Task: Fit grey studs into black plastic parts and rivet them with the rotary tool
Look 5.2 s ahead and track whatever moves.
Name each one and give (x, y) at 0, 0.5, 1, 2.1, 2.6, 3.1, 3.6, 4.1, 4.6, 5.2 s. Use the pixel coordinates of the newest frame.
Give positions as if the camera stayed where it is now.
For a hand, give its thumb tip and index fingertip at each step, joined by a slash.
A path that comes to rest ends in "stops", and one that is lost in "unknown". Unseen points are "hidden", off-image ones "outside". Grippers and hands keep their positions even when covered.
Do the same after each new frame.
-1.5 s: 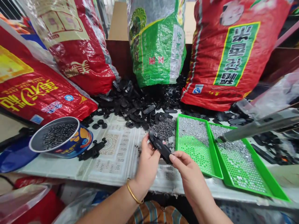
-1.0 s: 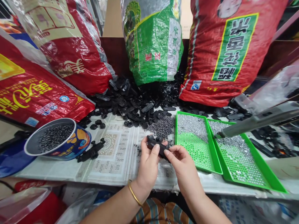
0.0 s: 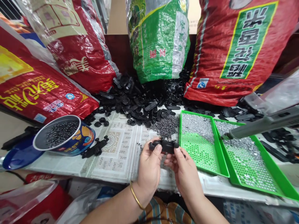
black oblong plastic part with small wheels: (164, 146) (167, 150) (165, 158) (175, 160) (178, 163) (180, 166) (182, 167) (179, 173) (179, 165) (184, 159)
grey electric rotary tool: (264, 124) (264, 124) (264, 124) (264, 124) (264, 124) (264, 124) (264, 124) (264, 124) (264, 124) outside
left hand: (159, 145)/(158, 140) (158, 143)/(158, 140) (162, 150)/(167, 152) (164, 163)/(163, 165) unknown
right hand: (174, 148)/(172, 149) (170, 159)/(172, 151) (178, 160)/(175, 157) (184, 164)/(184, 161) unknown

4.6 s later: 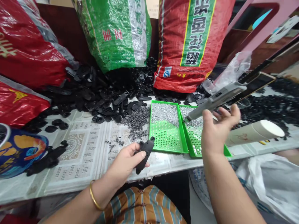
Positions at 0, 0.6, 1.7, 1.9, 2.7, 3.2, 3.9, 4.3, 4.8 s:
black oblong plastic part with small wheels: (145, 154) (150, 147) (150, 147) (150, 148) (150, 148) (150, 147) (151, 151) (147, 159) (146, 159)
grey electric rotary tool: (216, 101) (225, 131) (219, 136) (212, 135) (195, 135) (190, 147) (212, 150) (219, 134) (205, 132)
left hand: (147, 154)/(143, 155) (151, 143)/(147, 148) (153, 144)/(148, 148) (153, 144)/(148, 147) (152, 144)/(149, 147) (153, 145)/(150, 148) (153, 148)/(147, 142) (152, 148)/(150, 148) (151, 147)/(148, 149)
right hand: (202, 116)/(232, 108) (206, 134)/(197, 125) (237, 131)/(204, 124) (226, 128)/(195, 122) (204, 138)/(179, 130) (189, 158)/(170, 145) (240, 153)/(204, 133) (210, 135)/(193, 130) (200, 134)/(184, 131)

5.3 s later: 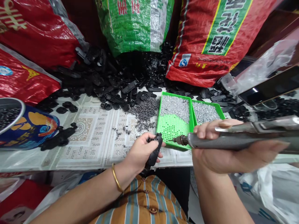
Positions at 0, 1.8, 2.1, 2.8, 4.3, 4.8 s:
black oblong plastic part with small wheels: (154, 151) (167, 147) (181, 139) (165, 132) (164, 137) (164, 137)
grey electric rotary tool: (243, 138) hidden hidden (283, 145) (240, 143) hidden
left hand: (161, 141)/(157, 141) (176, 141)/(171, 131) (176, 153)/(169, 144) (160, 139)/(159, 143) (161, 141)/(160, 145) (161, 142)/(160, 145)
right hand: (293, 142)/(223, 128) (178, 133)/(184, 127) unknown

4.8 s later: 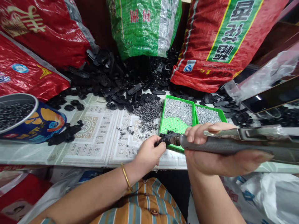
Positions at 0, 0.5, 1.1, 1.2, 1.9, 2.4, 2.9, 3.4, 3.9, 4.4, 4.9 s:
black oblong plastic part with small wheels: (167, 139) (166, 139) (170, 139) (171, 140) (168, 144) (64, 103) (106, 95) (124, 125) (126, 129) (129, 133) (128, 134)
grey electric rotary tool: (241, 143) (233, 145) outside outside (211, 111) stops
small round black plastic cap: hidden hidden hidden hidden hidden hidden hidden (131, 122) (135, 131) stops
left hand: (164, 143)/(163, 147) (165, 143)/(163, 146) (164, 143)/(161, 147) (166, 145)/(163, 149) (161, 159)/(160, 153) (76, 105)/(77, 104) (109, 100)/(109, 98) (122, 123)/(125, 126) (132, 130)/(132, 127) (129, 130)/(132, 132) (129, 133)/(132, 132)
right hand: (267, 149)/(215, 133) (255, 157)/(205, 140) outside/(272, 146) (273, 153)/(252, 139) (175, 134)/(173, 126) (110, 109)/(106, 103) (126, 114)/(122, 112) (132, 128)/(134, 124) (135, 135)/(136, 125) (134, 137)/(135, 126) (139, 137)/(133, 129)

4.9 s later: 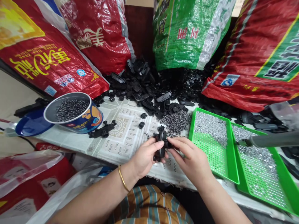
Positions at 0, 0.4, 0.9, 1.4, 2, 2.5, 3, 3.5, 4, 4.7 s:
black oblong plastic part with small wheels: (161, 144) (162, 146) (165, 147) (165, 146) (162, 151) (166, 152) (170, 150) (173, 155) (196, 164) (210, 170)
grey electric rotary tool: (273, 140) (273, 140) (273, 140) (273, 140) (273, 140) (273, 140) (273, 140) (273, 140) outside outside
small round black plastic cap: (168, 144) (169, 146) (171, 148) (171, 149) (169, 151) (172, 152) (175, 150) (179, 154) (199, 164) (213, 169)
left hand: (163, 143)/(165, 142) (164, 144)/(165, 146) (165, 143)/(166, 148) (166, 146)/(168, 143) (167, 147)/(166, 148) (167, 146)/(167, 152) (169, 145)/(172, 146) (178, 150)/(179, 146) (200, 158)/(197, 161) (215, 166)/(211, 169)
right hand: (172, 149)/(168, 140) (173, 152)/(168, 141) (172, 153)/(174, 144) (168, 153)/(174, 155) (176, 156)/(167, 145) (170, 159)/(174, 148) (170, 154)/(179, 153) (175, 159)/(179, 156) (288, 140)/outside outside

